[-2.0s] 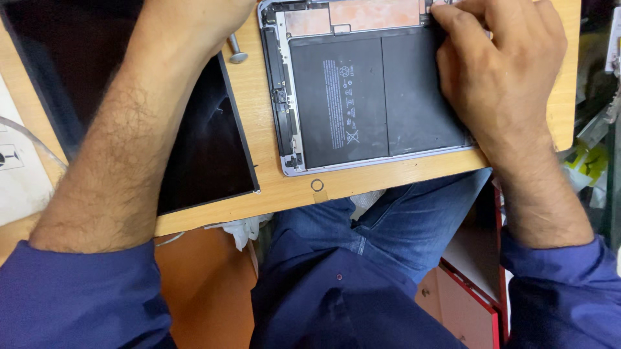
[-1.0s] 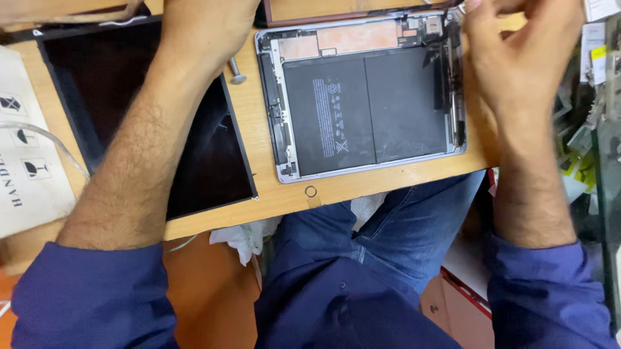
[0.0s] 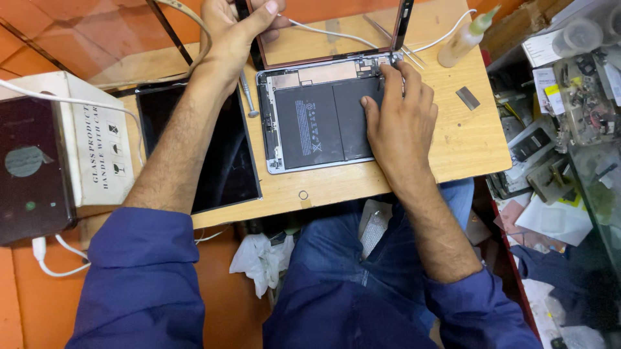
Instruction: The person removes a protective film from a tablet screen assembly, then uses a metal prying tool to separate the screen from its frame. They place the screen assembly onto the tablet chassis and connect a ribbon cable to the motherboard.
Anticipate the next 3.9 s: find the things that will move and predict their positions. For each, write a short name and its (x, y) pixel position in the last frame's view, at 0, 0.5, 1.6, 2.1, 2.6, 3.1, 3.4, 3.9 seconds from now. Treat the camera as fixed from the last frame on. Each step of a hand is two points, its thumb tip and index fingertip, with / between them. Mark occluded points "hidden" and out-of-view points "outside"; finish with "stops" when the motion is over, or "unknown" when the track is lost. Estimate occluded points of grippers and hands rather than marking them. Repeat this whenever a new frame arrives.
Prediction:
black-framed touchscreen glass panel: (332, 26) (328, 25) (304, 36) stops
black ribbon cable: (395, 60) (397, 55) (380, 54) (384, 56) (376, 63) stops
left hand: (273, 0)/(272, 1) (256, 2)/outside (376, 44)/(364, 53) (378, 49)/(373, 59) (368, 46)/(360, 49) (360, 52)/(359, 58) (359, 64)/(369, 72) (364, 60)/(370, 76)
right hand: (365, 103)/(385, 66) (411, 67)/(412, 54) (393, 56)/(397, 52) (391, 58)/(392, 45) (387, 58)/(385, 50) (388, 72)/(383, 63) (384, 67)/(383, 56) (389, 65)/(394, 58)

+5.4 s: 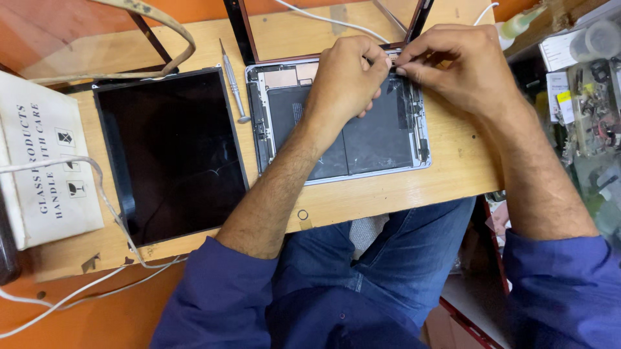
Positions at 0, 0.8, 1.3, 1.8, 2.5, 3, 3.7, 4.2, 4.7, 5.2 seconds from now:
black ribbon cable: (394, 66) (391, 73) (392, 72) (394, 74) (391, 74) (393, 75) (392, 75) (396, 72) (406, 61) (417, 60)
left hand: (387, 58)/(384, 66) (373, 58)/(365, 54) (371, 62)/(364, 54) (373, 65)/(366, 52) (374, 69)/(370, 51) (367, 73)/(372, 47) (379, 87)/(387, 48) (370, 86)/(388, 58) (370, 90)/(386, 65) (368, 159)/(374, 124)
right hand: (405, 68)/(406, 58) (405, 78)/(402, 65) (401, 73)/(402, 63) (403, 75)/(403, 66) (398, 72)/(400, 67) (409, 89)/(403, 76) (416, 99)/(400, 78) (416, 98)/(404, 78) (436, 78)/(428, 68) (445, 74)/(441, 67)

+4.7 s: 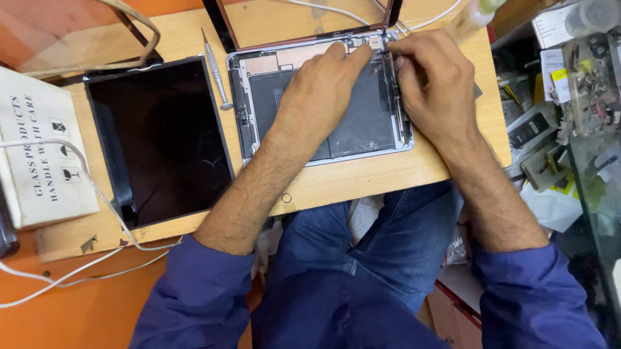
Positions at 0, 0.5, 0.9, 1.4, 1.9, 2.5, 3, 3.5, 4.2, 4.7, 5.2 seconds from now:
black-framed touchscreen glass panel: (306, 17) (306, 17) (306, 17) (320, 1) (317, 2) outside outside outside outside outside outside
black ribbon cable: (384, 47) (394, 45) (390, 43) (390, 43) (390, 43) (365, 39) hidden hidden (385, 32) stops
left hand: (345, 74)/(360, 49) (338, 138)/(341, 103) (238, 148)/(227, 122) (258, 19)/outside (263, 32)/outside (333, 122)/(313, 76) (327, 157)/(326, 141) (328, 147)/(325, 134) (256, 49)/outside outside outside
right hand: (406, 60)/(397, 50) (414, 56)/(409, 48) (406, 57)/(420, 21) (382, 50)/outside (383, 52)/outside (371, 62)/(366, 43) (363, 63)/(363, 52) (355, 54)/(345, 27) (401, 40)/(408, 1) (387, 41)/outside (388, 40)/outside

